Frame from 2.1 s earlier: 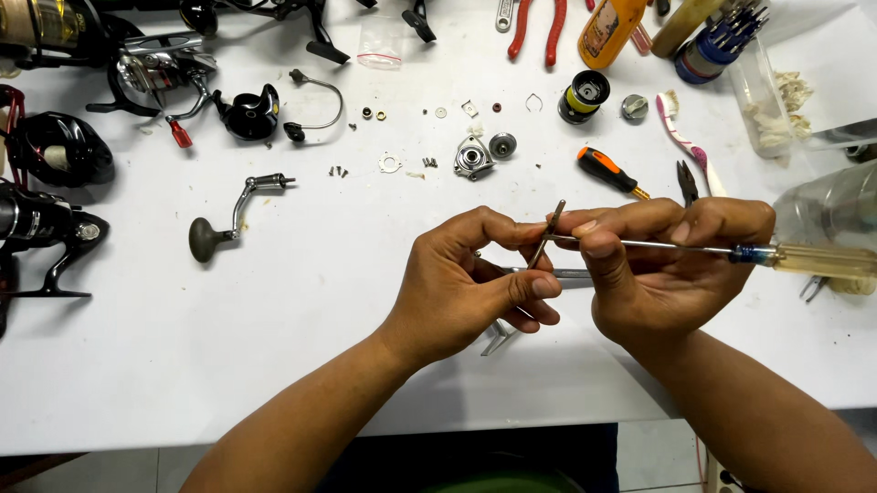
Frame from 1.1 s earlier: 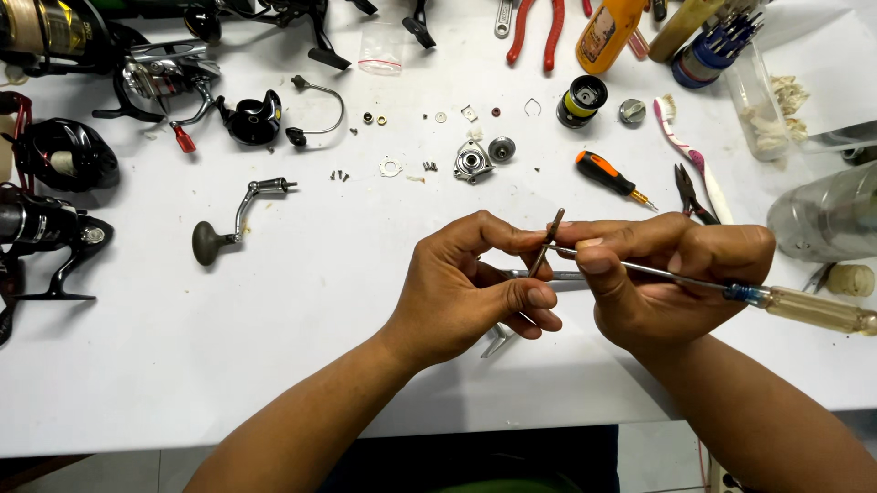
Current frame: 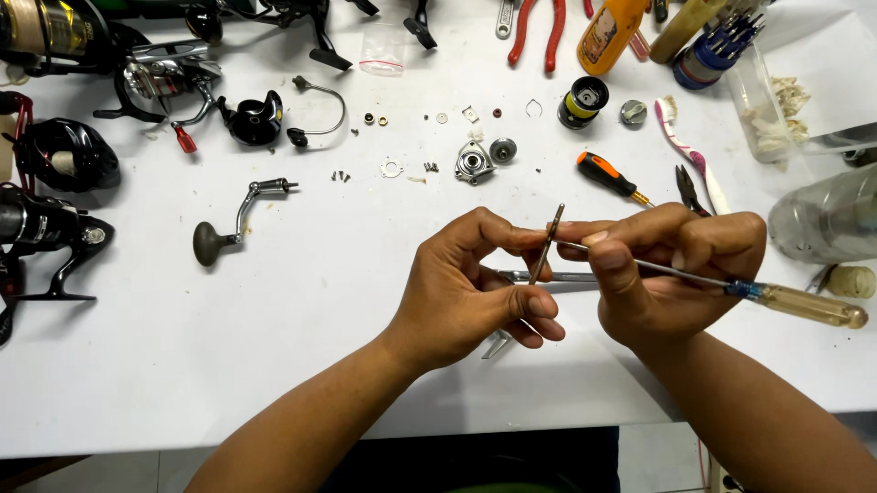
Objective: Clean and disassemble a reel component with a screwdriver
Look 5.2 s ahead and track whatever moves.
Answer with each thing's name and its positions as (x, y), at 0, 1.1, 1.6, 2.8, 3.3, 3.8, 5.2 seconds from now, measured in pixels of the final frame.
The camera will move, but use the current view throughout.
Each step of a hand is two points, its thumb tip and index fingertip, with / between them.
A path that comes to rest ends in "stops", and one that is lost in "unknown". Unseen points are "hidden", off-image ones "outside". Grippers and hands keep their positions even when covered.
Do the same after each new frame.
thin metal reel shaft: (544, 251) (537, 250) (516, 238) (491, 222) (488, 218) (488, 220) (476, 219)
screwdriver with clear yellowish handle: (722, 285) (694, 325) (790, 279) (574, 177) (658, 146) (631, 169) (631, 169)
left hand: (555, 298)/(538, 249) (547, 290)/(533, 252) (514, 233)/(522, 220) (496, 210)/(507, 193) (493, 205)/(506, 193) (492, 207)/(506, 194) (478, 203)/(475, 206)
right hand: (601, 250)/(682, 266) (572, 273)/(656, 298) (675, 193)/(739, 226) (570, 220)/(583, 201) (655, 175)/(667, 160) (656, 146)/(668, 140) (862, 171)/(848, 146)

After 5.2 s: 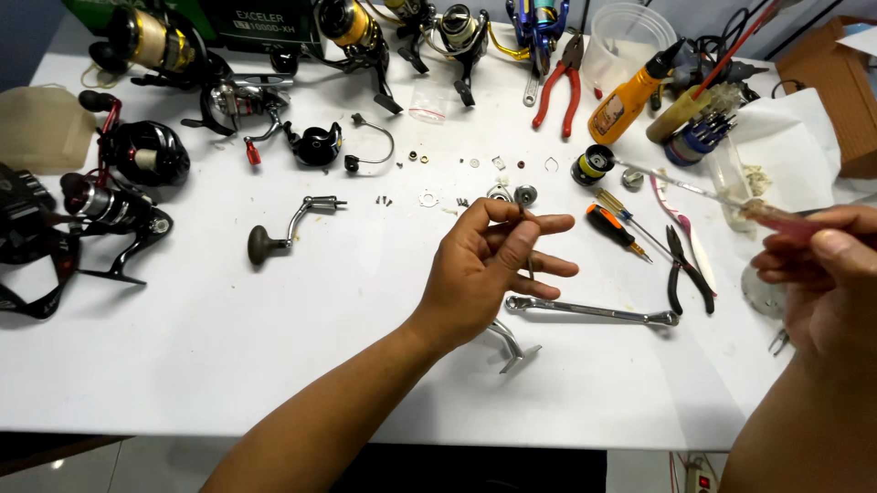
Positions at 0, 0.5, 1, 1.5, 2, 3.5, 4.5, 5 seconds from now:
thin metal reel shaft: (526, 240) (504, 231) (494, 227) (501, 223) (547, 259) (554, 261) (551, 271) (551, 272)
screwdriver with clear red handle: (751, 210) (644, 258) (604, 264) (583, 286) (574, 253) (585, 251) (580, 257) (608, 246)
left hand: (532, 226)/(524, 229) (531, 243)/(496, 240) (522, 236)/(483, 235) (526, 231)/(491, 237) (563, 268)/(556, 224) (566, 269)/(572, 247) (570, 285)/(570, 249) (571, 288)/(568, 244)
right hand: (818, 238)/(806, 219) (702, 271)/(683, 262) (641, 270)/(614, 283) (596, 283)/(574, 275) (597, 261)/(575, 240) (604, 266)/(578, 248) (599, 267)/(577, 254) (618, 255)/(602, 242)

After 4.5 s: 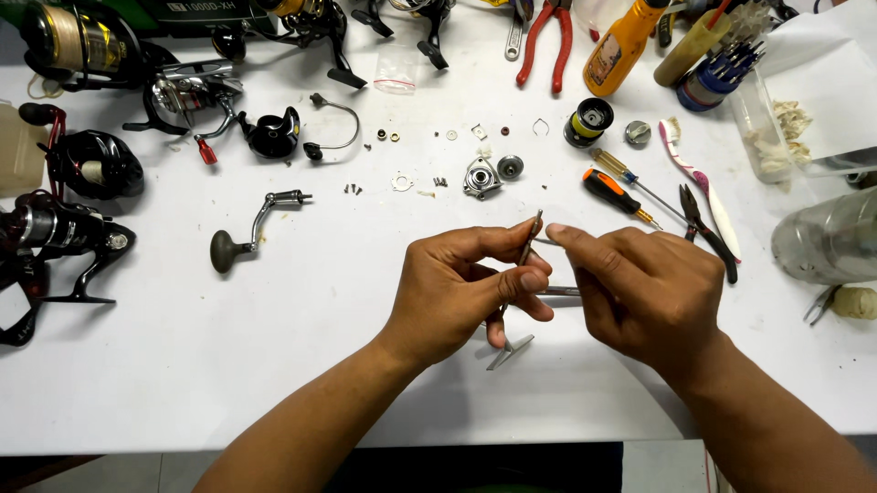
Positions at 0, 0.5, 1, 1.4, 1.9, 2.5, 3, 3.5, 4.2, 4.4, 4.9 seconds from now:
thin metal reel shaft: (522, 262) (523, 263) (550, 260) (527, 238) stops
screwdriver with clear red handle: (554, 244) (587, 227) (615, 245) (554, 245) (566, 244) (562, 252) (565, 248) (569, 243) (554, 253) (577, 222) hidden
left hand: (541, 278)/(545, 233) (544, 281)/(543, 227) (546, 277)/(555, 285) (523, 251)/(551, 224) (525, 256)/(554, 230) (525, 258)/(556, 229) (525, 257)/(554, 231) (526, 256)/(550, 227) (525, 257)/(545, 223) stops
right hand: (577, 253)/(548, 241) (601, 238)/(581, 223) (573, 246)/(556, 248) (563, 252)/(559, 194) (571, 245)/(566, 199) (568, 254)/(576, 202) (571, 244)/(583, 193) (568, 245)/(574, 196) (567, 244)/(563, 200) (579, 239)/(575, 201) (567, 245)/(555, 235)

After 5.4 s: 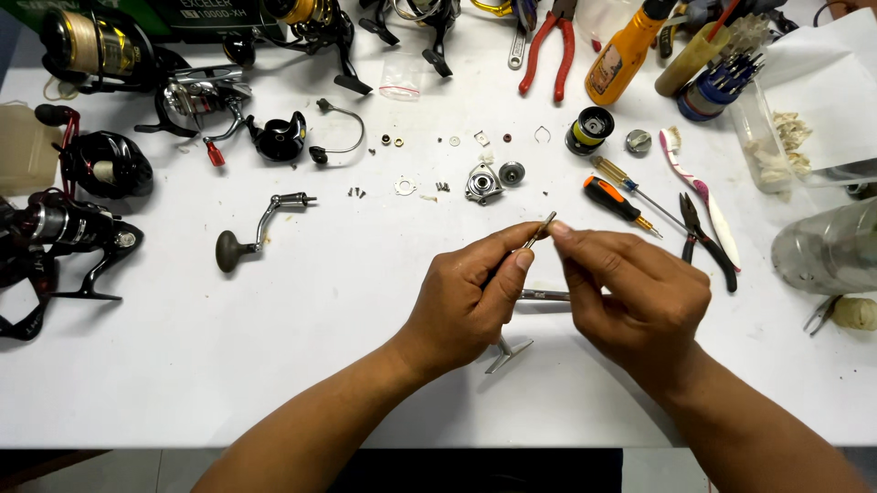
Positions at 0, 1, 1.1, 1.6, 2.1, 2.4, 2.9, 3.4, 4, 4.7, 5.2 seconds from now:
thin metal reel shaft: (528, 244) (527, 237) (528, 239) (531, 246) (529, 243) (538, 248) (547, 269) (544, 265) (548, 265) (549, 261) (543, 256)
left hand: (527, 260)/(547, 226) (520, 255)/(540, 219) (521, 255)/(541, 221) (521, 253)/(547, 225) (514, 253)/(546, 225) (521, 259)/(559, 231) (527, 282)/(582, 245) (527, 275)/(579, 238) (534, 278)/(579, 241) (531, 272)/(573, 245) (533, 267)/(562, 244)
right hand: (563, 243)/(556, 233) (547, 238)/(546, 238) (550, 239)/(546, 237) (546, 247)/(548, 251) (544, 252)/(545, 253) (550, 254)/(548, 257) (598, 276)/(605, 269) (579, 275)/(594, 262) (576, 281)/(580, 265) (574, 281)/(578, 265) (573, 271)/(580, 256)

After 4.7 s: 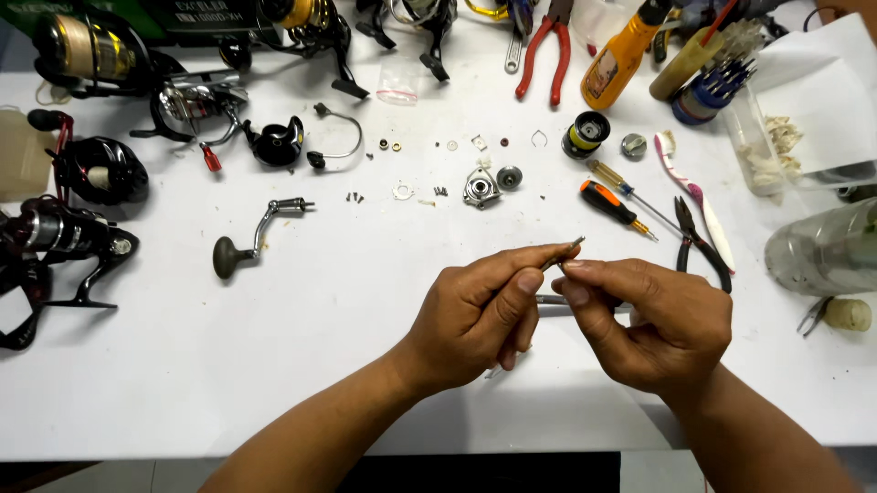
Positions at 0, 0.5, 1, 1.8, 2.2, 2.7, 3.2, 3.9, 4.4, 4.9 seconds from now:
screwdriver with clear red handle: hidden hidden hidden (564, 275) (563, 275) (606, 339) stops
left hand: (530, 276)/(572, 248) (532, 271)/(561, 248) (531, 272)/(554, 253) (531, 272)/(558, 255) (531, 273)/(556, 255) (530, 271)/(558, 252) (533, 274)/(558, 255) (534, 272)/(558, 253) (531, 267)/(556, 250) (530, 265)/(550, 246)
right hand: (573, 285)/(577, 268) (571, 275)/(579, 260) (564, 279)/(564, 263) (569, 283)/(561, 264) (565, 283)/(558, 265) (573, 283)/(563, 262) (572, 283)/(562, 268) (570, 280)/(562, 266) (570, 279)/(563, 262) (564, 275)/(556, 258)

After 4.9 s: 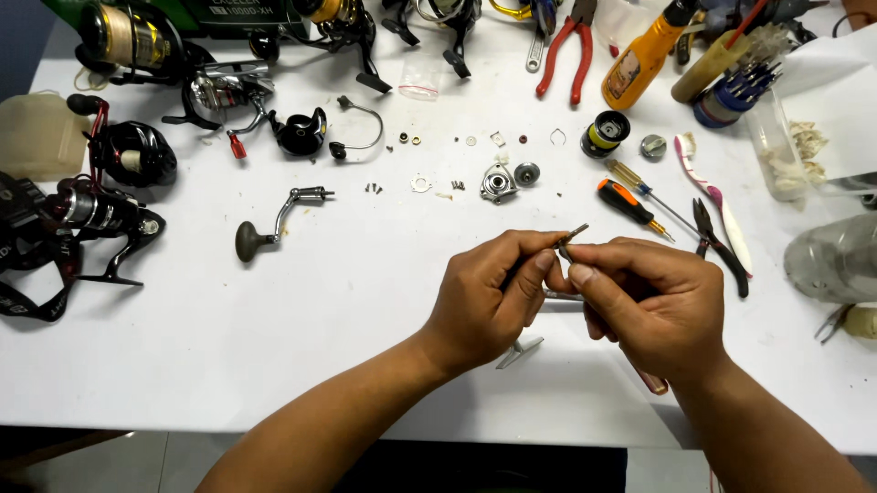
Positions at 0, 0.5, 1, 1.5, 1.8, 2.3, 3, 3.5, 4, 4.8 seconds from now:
thin metal reel shaft: (555, 245) (559, 246) (556, 241) (546, 235) (551, 239) (548, 241) (546, 243) (550, 247) (539, 257) (542, 255)
left hand: (546, 258)/(566, 241) (548, 258)/(569, 241) (543, 253)/(568, 239) (536, 244)/(565, 236) (538, 245)/(571, 231) (537, 242)/(575, 230) (535, 243)/(572, 232) stops
right hand: (579, 271)/(571, 254) (581, 268)/(575, 254) (594, 258)/(589, 243) (579, 259)/(574, 239) (580, 257)/(576, 239) (576, 258)/(572, 242) (568, 261)/(567, 248) (572, 265)/(560, 251) (579, 269)/(565, 251) (580, 267)/(568, 250)

